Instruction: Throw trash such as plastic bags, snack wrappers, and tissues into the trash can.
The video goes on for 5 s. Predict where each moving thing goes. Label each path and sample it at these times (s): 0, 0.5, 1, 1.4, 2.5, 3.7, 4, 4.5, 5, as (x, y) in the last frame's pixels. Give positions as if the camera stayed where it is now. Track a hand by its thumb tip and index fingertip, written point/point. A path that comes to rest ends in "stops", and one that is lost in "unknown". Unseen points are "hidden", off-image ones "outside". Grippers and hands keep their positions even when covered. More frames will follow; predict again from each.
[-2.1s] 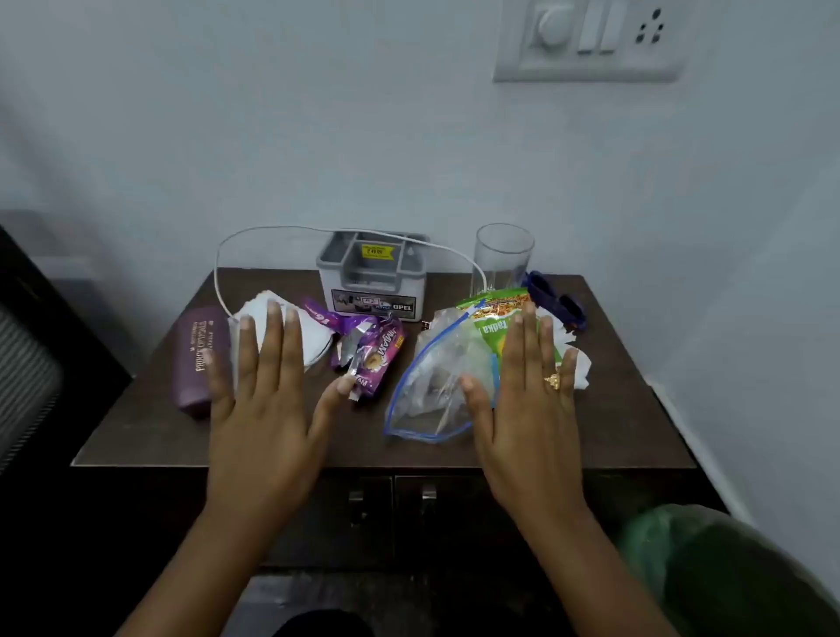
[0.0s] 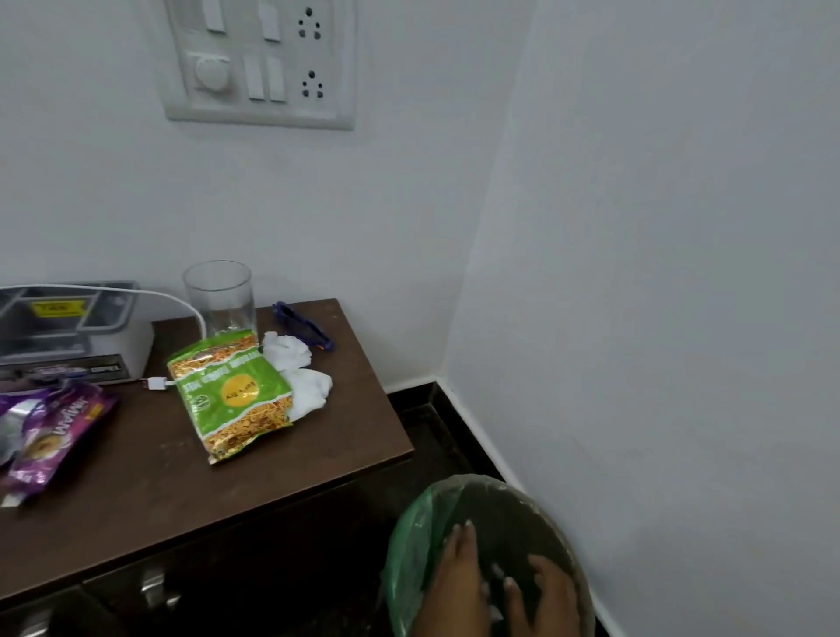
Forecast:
green snack packet: (232, 394) (228, 393) (188, 388) (256, 402) hidden hidden hidden hidden (467, 614)
crumpled white tissues: (297, 373) (297, 373) (297, 373) (297, 373) (297, 373) (265, 358) (271, 361) (326, 419) (482, 544)
left hand: (483, 559)/(456, 501) (193, 401)/(140, 397) (163, 387)/(172, 377) (230, 400)/(237, 383) (263, 418)/(254, 378) (258, 365)/(250, 353) (258, 370)/(253, 354) (318, 419)/(323, 399) (469, 526)/(481, 517)

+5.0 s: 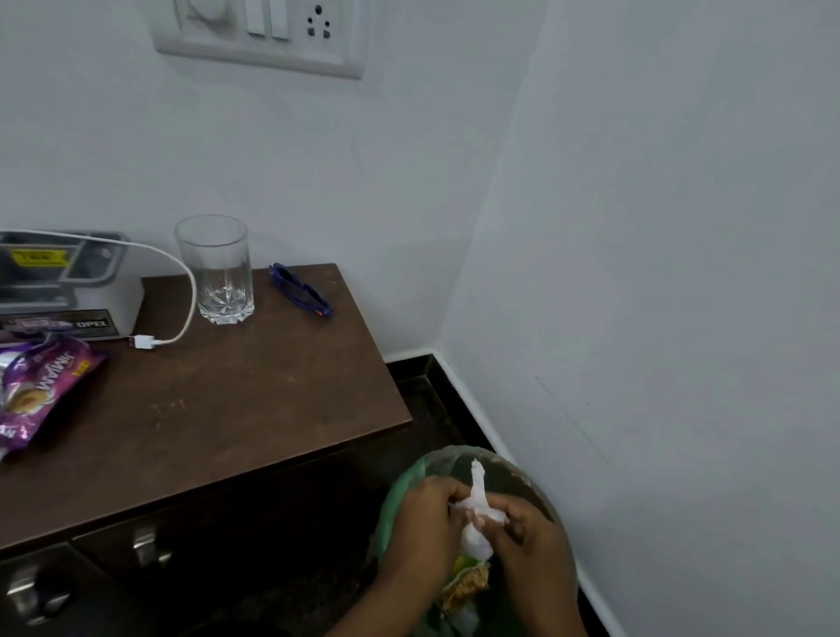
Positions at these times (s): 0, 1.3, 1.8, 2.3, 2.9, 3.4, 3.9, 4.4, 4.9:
purple and silver biscuit wrapper: (35, 390) (45, 388) (76, 406) (373, 458) (482, 543) (482, 543) hidden hidden hidden
small purple wrapper: outside outside outside outside outside outside (11, 359) (13, 359) (169, 370)
left hand: (466, 496)/(478, 488) (15, 396)/outside (38, 424)/(31, 380) (338, 488)/(351, 434) (478, 556)/(482, 496) (315, 449)/(336, 411) outside/(2, 361) (1, 398)/(28, 385) (141, 387)/(170, 365)
right hand: (474, 519)/(469, 504) (51, 398)/(94, 321) (67, 410)/(65, 361) (370, 477)/(384, 440) (496, 584)/(522, 518) (357, 463)/(350, 432) (49, 388)/(51, 348) (67, 373)/(51, 373) (221, 387)/(209, 356)

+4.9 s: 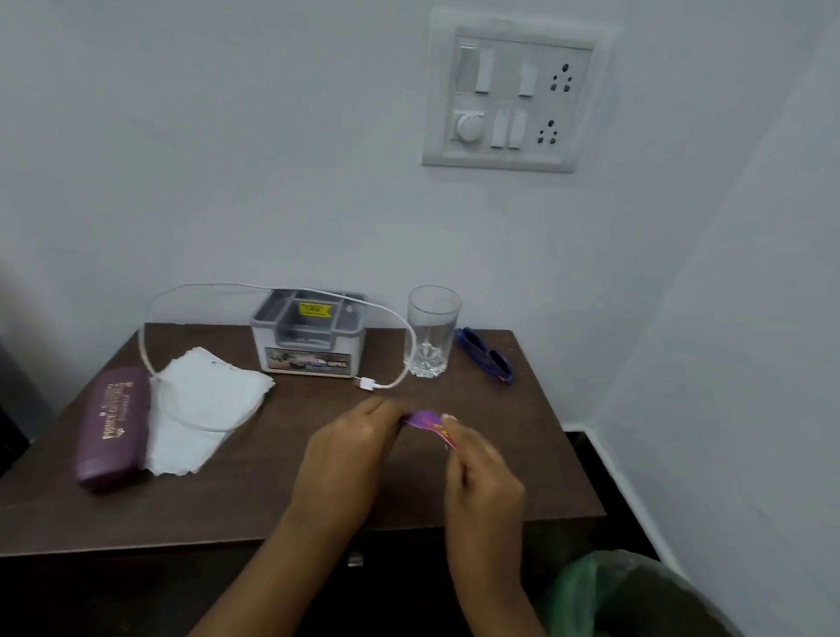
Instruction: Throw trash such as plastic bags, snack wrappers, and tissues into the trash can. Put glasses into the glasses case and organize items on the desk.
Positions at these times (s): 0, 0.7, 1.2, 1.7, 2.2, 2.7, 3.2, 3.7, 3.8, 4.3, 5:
small purple wrapper: (425, 423) (562, 577) outside hidden hidden hidden hidden hidden hidden hidden hidden
stack of flat white tissues: (199, 408) (199, 408) (199, 408) (199, 408) (199, 408) (203, 398) (254, 436) (335, 434) (330, 434) (322, 440) (330, 470)

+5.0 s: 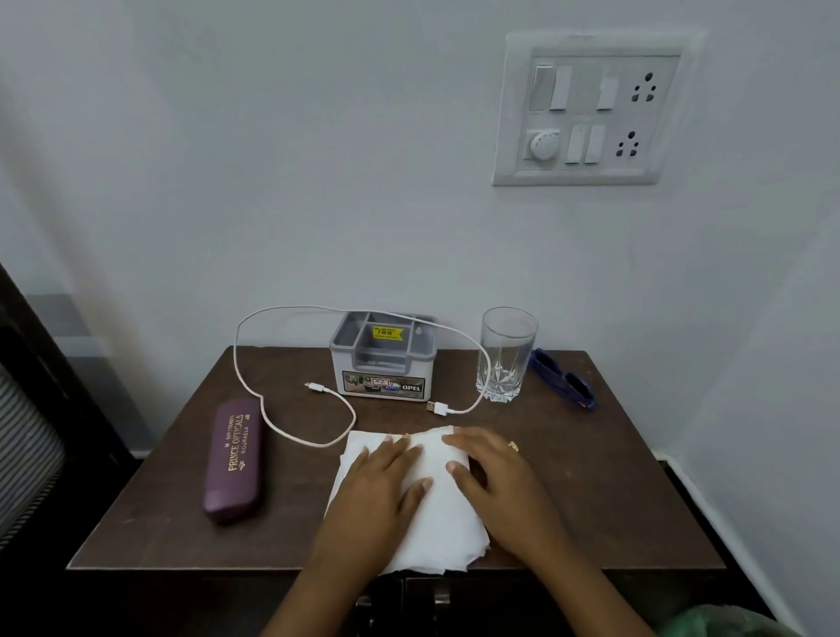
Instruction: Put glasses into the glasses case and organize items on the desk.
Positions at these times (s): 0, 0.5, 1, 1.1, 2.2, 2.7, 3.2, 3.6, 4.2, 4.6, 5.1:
stack of flat white tissues: (413, 499) (412, 498) (412, 498) (412, 498) (379, 495) (331, 498) (282, 502) stops
white USB cable: (316, 307) (317, 307) (293, 314) (276, 327) (255, 345) stops
maroon glasses case: (234, 457) (234, 457) (234, 457) (234, 457) (218, 445) (369, 445) (462, 476) (447, 478) (447, 478) (440, 477) (442, 468)
left hand: (434, 480)/(423, 434) (421, 481)/(412, 436) (389, 443)/(391, 419) (376, 422)/(377, 386) (256, 474)/(186, 434) (396, 504)/(377, 415) (443, 511)/(460, 450) (430, 515)/(429, 447) (418, 507)/(407, 445) (415, 509)/(412, 445) (413, 505)/(393, 415)
right hand: (449, 464)/(440, 440) (471, 381)/(479, 383) (470, 341)/(456, 332) (465, 347)/(452, 342) (381, 491)/(396, 485) unknown

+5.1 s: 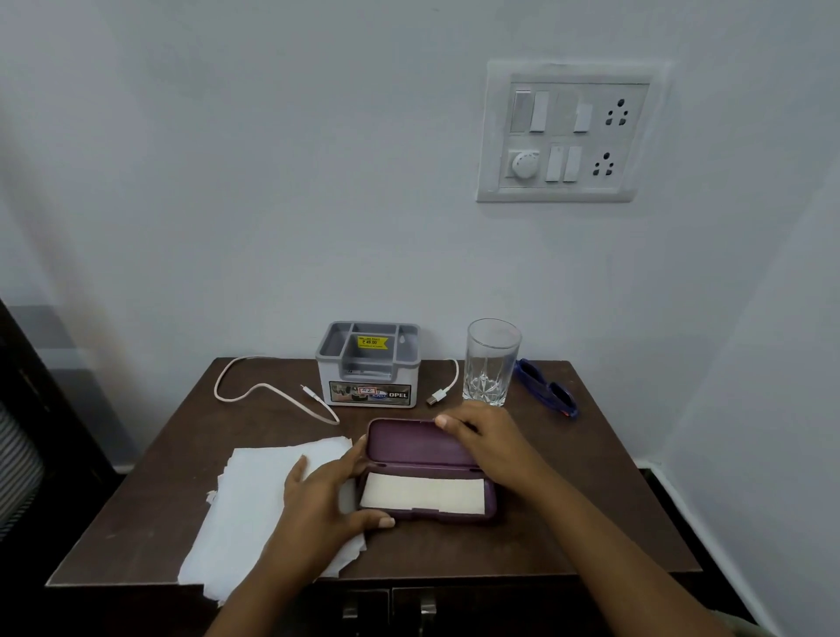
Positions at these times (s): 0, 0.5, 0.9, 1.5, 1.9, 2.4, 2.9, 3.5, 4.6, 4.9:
blue-framed glasses: (546, 389) (546, 389) (535, 381) (569, 373) (508, 433) (406, 481) (412, 486) (421, 484) hidden hidden
left hand: (400, 514)/(379, 425) (389, 519)/(365, 426) (398, 512)/(364, 435) (398, 518)/(360, 437) (398, 514)/(370, 431) (391, 513)/(367, 425) (397, 513)/(369, 424) (394, 513)/(353, 415) (391, 489)/(385, 445) (388, 492)/(387, 451)
right hand: (439, 417)/(438, 433) (523, 390)/(520, 394) (537, 372)/(550, 400) (571, 378)/(580, 389) (514, 449)/(521, 442) (408, 495)/(413, 473) (423, 482)/(419, 477) (483, 414)/(461, 422) (469, 499)/(456, 457) (470, 496)/(456, 458)

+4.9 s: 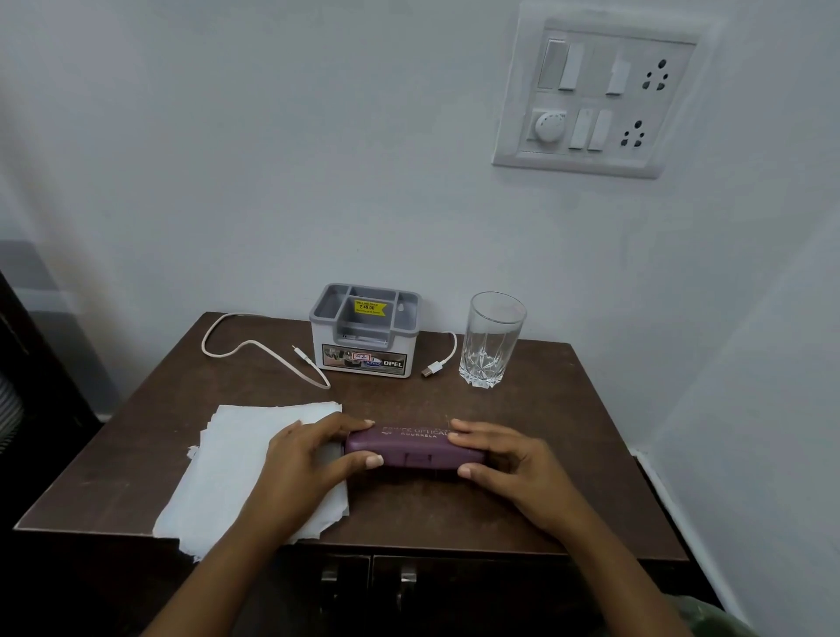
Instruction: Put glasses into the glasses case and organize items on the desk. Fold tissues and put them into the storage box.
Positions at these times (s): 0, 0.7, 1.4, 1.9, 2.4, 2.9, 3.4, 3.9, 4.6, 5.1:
stack of flat white tissues: (247, 474) (247, 474) (247, 474) (247, 474) (247, 474) (247, 474) (247, 474) (247, 474) (314, 470) (386, 478)
maroon glasses case: (413, 445) (417, 451) (527, 432) (569, 376) (543, 353) (535, 349) stops
clear drinking glass: (491, 340) (491, 340) (491, 340) (491, 340) (491, 340) (491, 340) (491, 338) (544, 365) stops
left hand: (377, 461)/(378, 419) (386, 480)/(380, 418) (383, 470)/(380, 431) (391, 474)/(385, 434) (383, 472)/(380, 419) (384, 473)/(381, 420) (383, 473)/(384, 425) (385, 466)/(379, 441) (250, 378)/(289, 386) (380, 432)/(391, 413)
right hand: (460, 471)/(449, 432) (443, 481)/(440, 427) (553, 464)/(551, 414) (581, 399)/(591, 370) (558, 368)/(553, 341) (537, 359)/(557, 311) (468, 362)/(517, 315) (520, 387)/(578, 340) (317, 480)/(312, 445) (403, 486)/(396, 464)

